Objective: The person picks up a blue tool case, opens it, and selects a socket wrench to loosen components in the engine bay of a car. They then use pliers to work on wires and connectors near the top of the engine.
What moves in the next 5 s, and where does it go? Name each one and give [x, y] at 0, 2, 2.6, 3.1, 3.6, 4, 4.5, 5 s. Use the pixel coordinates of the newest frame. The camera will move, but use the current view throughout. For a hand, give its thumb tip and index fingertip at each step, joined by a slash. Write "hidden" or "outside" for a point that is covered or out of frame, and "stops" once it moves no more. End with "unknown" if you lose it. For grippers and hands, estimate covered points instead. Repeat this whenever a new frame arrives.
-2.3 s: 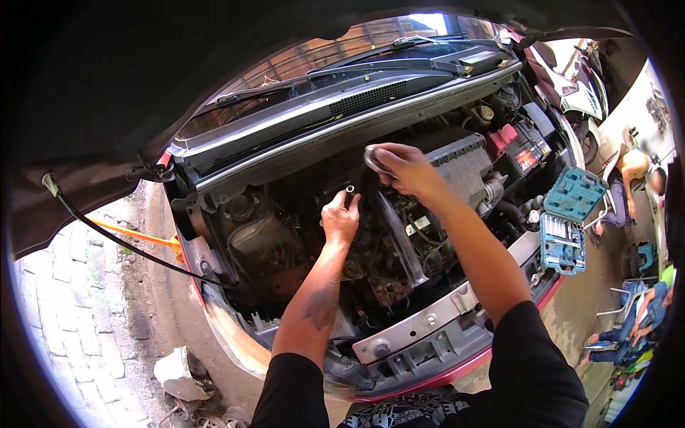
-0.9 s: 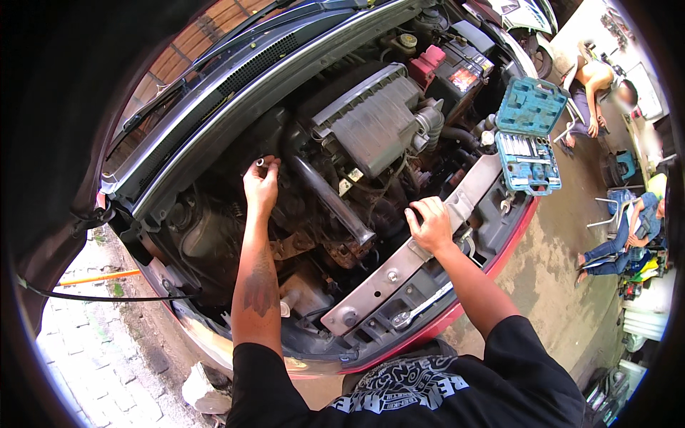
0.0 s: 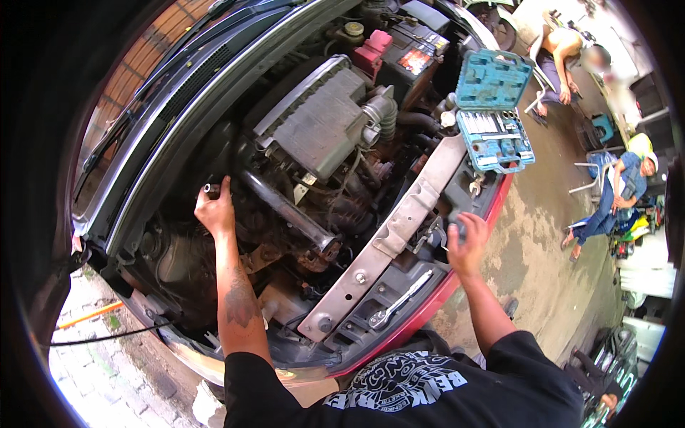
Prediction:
steel socket extension bar: [211, 189] [211, 188] [215, 181] [210, 183] [211, 180] [210, 182] [210, 185] [219, 177]
left hand: [224, 182]/[220, 189] [221, 184]/[217, 188] [227, 178]/[227, 177] [222, 179]/[218, 182] [221, 181]/[220, 175] [220, 176]/[215, 183] [222, 180]/[218, 184] [232, 180]/[229, 177]
right hand: [454, 228]/[460, 218] [461, 227]/[465, 223] [461, 223]/[465, 220] [461, 224]/[465, 221] [461, 226]/[465, 221] [461, 225]/[465, 221] [461, 225]/[465, 221] [447, 207]/[452, 197]

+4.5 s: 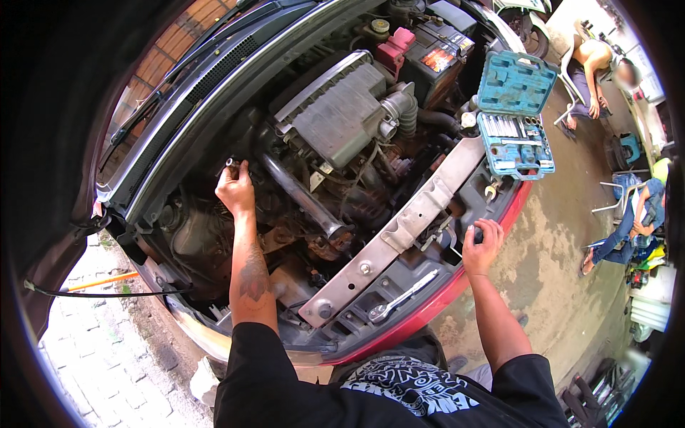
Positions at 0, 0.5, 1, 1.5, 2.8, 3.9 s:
steel socket extension bar: [231, 166] [241, 159] [245, 170] [252, 172] stops
left hand: [243, 162]/[239, 166] [252, 163]/[250, 160] [251, 163]/[250, 163] [259, 170]/[258, 163] [262, 174]/[256, 168] [260, 168]/[255, 167]
right hand: [474, 229]/[478, 225] [459, 207]/[465, 198] [236, 165]/[253, 158] [254, 164]/[255, 159] [210, 157]/[219, 161] [250, 166]/[246, 163]

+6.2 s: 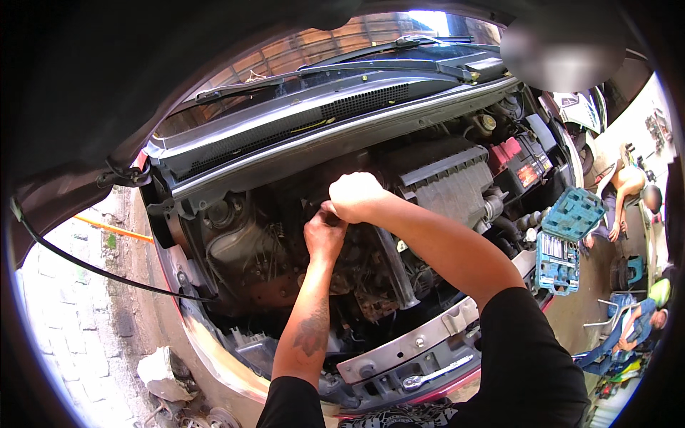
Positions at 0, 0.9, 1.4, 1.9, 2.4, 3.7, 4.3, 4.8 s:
steel socket extension bar: [331, 215] [342, 219] [340, 217] [343, 217] [399, 212] [321, 91] stops
black air intake pipe with resonator box: [386, 242] [386, 242] [386, 242] [386, 242] [386, 242] [386, 242] [371, 217] [375, 213]
small metal bolt: hidden hidden hidden hidden [316, 185] [238, 118] stops
left hand: [346, 215]/[336, 212] [350, 229]/[342, 216] [347, 234]/[343, 214] [348, 231]/[342, 218] [316, 188]/[308, 181] unknown
right hand: [335, 209]/[346, 204] [349, 209]/[350, 204] [351, 211]/[352, 202] [346, 212]/[352, 206] [423, 202]/[426, 205] [367, 183]/[370, 162] [384, 249]/[397, 233] [391, 254]/[406, 229]

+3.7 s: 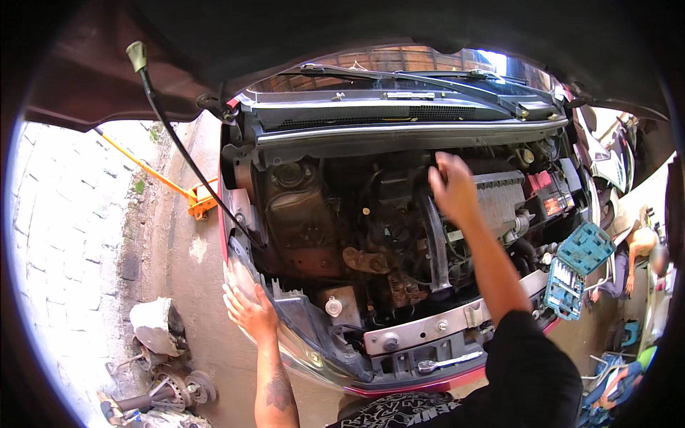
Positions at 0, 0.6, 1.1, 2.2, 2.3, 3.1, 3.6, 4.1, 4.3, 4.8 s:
black air intake pipe with resonator box: [429, 219] [426, 204] [428, 203] [384, 202] [368, 204] [489, 287] [533, 412] [473, 399] [475, 381] [489, 354]
right hand: [434, 174]/[439, 158] [427, 238]/[441, 227] [432, 245]/[448, 226] [388, 246]/[400, 230] [375, 260]/[387, 238] [472, 372]/[500, 346] outside [482, 400]/[476, 405] [483, 381]/[479, 386] [486, 365]/[489, 367]

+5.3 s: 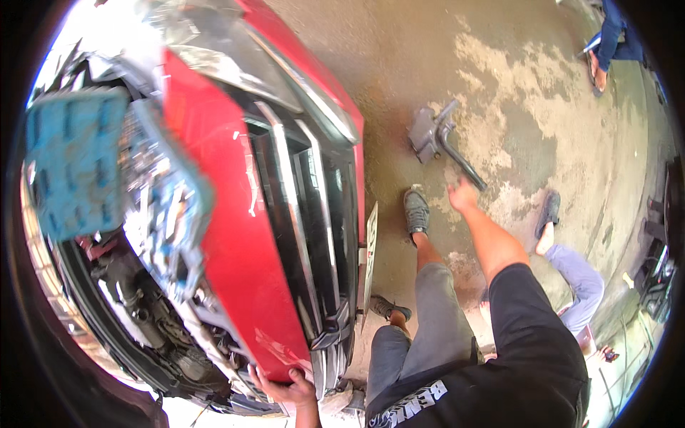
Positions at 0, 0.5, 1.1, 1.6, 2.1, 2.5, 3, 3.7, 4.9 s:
left hand: [293, 369]/[256, 368] [297, 363]/[263, 359] [337, 409]/[342, 407] [422, 377]/[430, 368] [483, 285]/[497, 272] [491, 317]/[497, 305] [495, 305]/[502, 292] [486, 328]/[494, 320] [238, 403]/[242, 410]
right hand: [448, 186]/[459, 180] [442, 247]/[444, 247] [292, 375]/[283, 371] [180, 309]/[171, 301] [189, 298]/[185, 288] [190, 307]/[164, 293] [193, 302]/[193, 302] [203, 338]/[201, 327] [169, 275]/[177, 265]

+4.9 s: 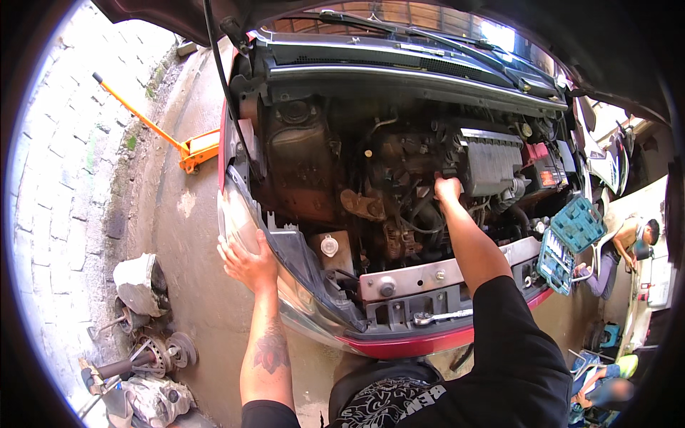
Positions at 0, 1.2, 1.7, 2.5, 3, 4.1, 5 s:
left hand: [259, 233]/[228, 234] [253, 237]/[222, 235] [252, 236]/[222, 235] [244, 227]/[220, 225] [430, 329]/[435, 317] [527, 391]/[524, 390] outside
right hand: [436, 172]/[441, 183] [434, 173]/[438, 182] [433, 172]/[437, 183] [439, 349]/[441, 349] [449, 395]/[450, 390] outside outside

